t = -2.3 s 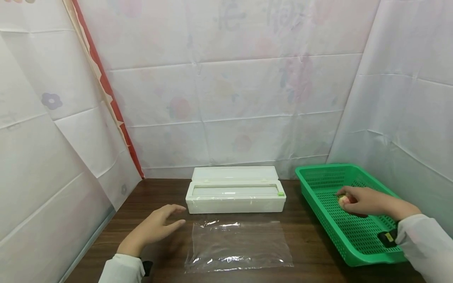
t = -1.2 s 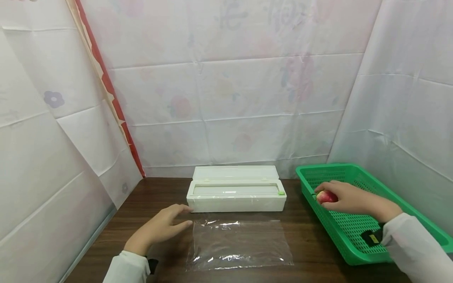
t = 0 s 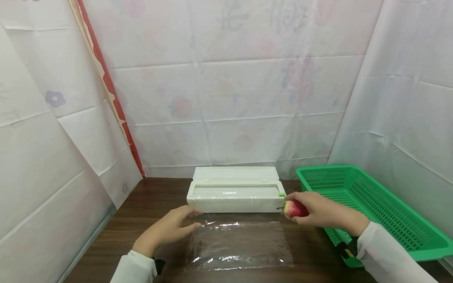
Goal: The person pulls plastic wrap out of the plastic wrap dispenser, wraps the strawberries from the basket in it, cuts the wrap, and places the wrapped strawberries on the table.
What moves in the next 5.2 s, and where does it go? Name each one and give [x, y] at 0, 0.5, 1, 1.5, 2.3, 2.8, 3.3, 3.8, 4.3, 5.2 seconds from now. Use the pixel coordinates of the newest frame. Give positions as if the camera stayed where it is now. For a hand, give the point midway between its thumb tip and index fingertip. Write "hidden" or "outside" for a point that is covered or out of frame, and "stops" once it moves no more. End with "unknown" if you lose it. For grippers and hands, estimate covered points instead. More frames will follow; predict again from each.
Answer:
red strawberry: [294, 209] [284, 213] [277, 217] [265, 224] [252, 229] [247, 228] [243, 233] [242, 239] [241, 245] [241, 250]
left hand: [195, 220] [199, 221] [206, 222] [216, 225] [230, 226] [233, 230] [232, 237] [230, 241] [229, 248] [229, 253]
right hand: [284, 212] [274, 215] [266, 220] [255, 228] [243, 232] [239, 232] [239, 236] [236, 240] [235, 247] [235, 252]

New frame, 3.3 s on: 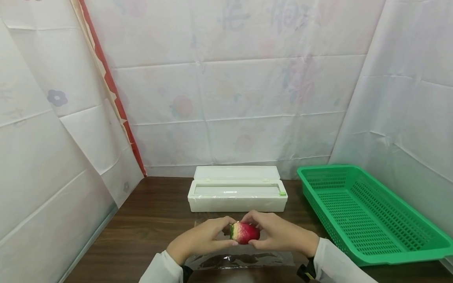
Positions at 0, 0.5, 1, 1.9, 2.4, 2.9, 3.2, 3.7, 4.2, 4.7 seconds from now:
red strawberry: [244, 233] [243, 238] [242, 244] [242, 249] stops
clear plastic wrap sheet: [240, 251] [240, 251] [240, 251] [240, 251] [240, 251] [240, 251] [240, 251] [240, 251] [239, 237] [240, 238]
left hand: [233, 236] [231, 240] [230, 247] [230, 252] [229, 254] [228, 252] [222, 245] [210, 264] [210, 271] [207, 267]
right hand: [239, 235] [237, 239] [236, 246] [236, 251] [236, 253] [237, 252] [244, 249] [256, 266] [257, 267] [257, 261]

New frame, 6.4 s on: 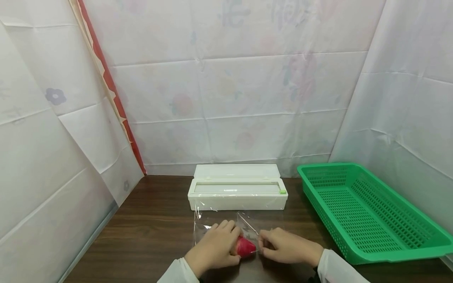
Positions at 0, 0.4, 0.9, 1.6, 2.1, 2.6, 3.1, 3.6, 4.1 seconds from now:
red strawberry: [243, 248] [243, 244] [242, 242] [240, 241] [241, 241] [241, 237] [240, 234] stops
clear plastic wrap sheet: [243, 231] [241, 228] [240, 225] [240, 223] [239, 223] [240, 222] [239, 219] stops
left hand: [233, 249] [232, 246] [235, 242] [232, 246] [233, 239] [231, 235] [230, 229] [228, 226] [224, 227]
right hand: [255, 252] [254, 245] [239, 246] [238, 241] [239, 237] [245, 233] [238, 234] [234, 234] [234, 234]

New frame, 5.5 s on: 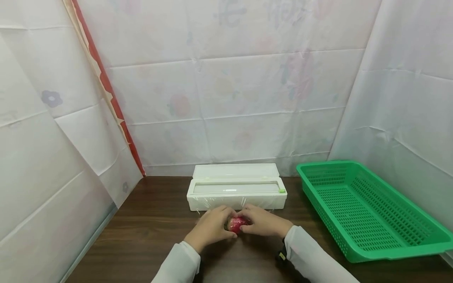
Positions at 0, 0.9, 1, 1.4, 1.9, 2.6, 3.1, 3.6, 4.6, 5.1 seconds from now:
left hand: [230, 228] [232, 222] [232, 221] [232, 220] [231, 220] [230, 217] [229, 218] [231, 219] [231, 218] [233, 216]
right hand: [231, 225] [234, 223] [234, 223] [234, 221] [233, 220] [234, 221] [234, 221] [234, 220] [235, 219] [236, 214]

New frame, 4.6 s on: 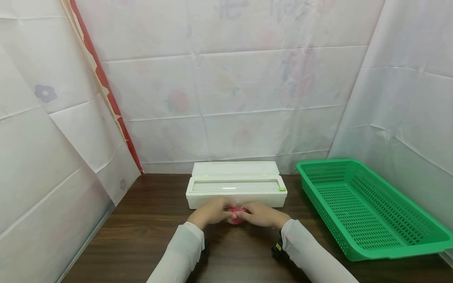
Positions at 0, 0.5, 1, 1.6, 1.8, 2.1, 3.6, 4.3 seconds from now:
clear plastic wrap sheet: [236, 210] [237, 209] [236, 210] [236, 212] [236, 212] [236, 213] [226, 216] [234, 216]
left hand: [230, 216] [232, 214] [231, 213] [230, 219] [230, 219] [229, 220] [182, 186] [185, 187]
right hand: [234, 217] [235, 212] [232, 213] [232, 212] [232, 211] [232, 212] [232, 213] [238, 206]

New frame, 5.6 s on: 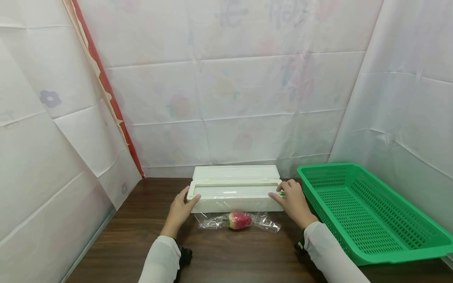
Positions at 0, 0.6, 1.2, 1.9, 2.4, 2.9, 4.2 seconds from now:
green slide cutter of the dispenser: [282, 193] [281, 193] [280, 193] [279, 193] [278, 193] [276, 193] [268, 193]

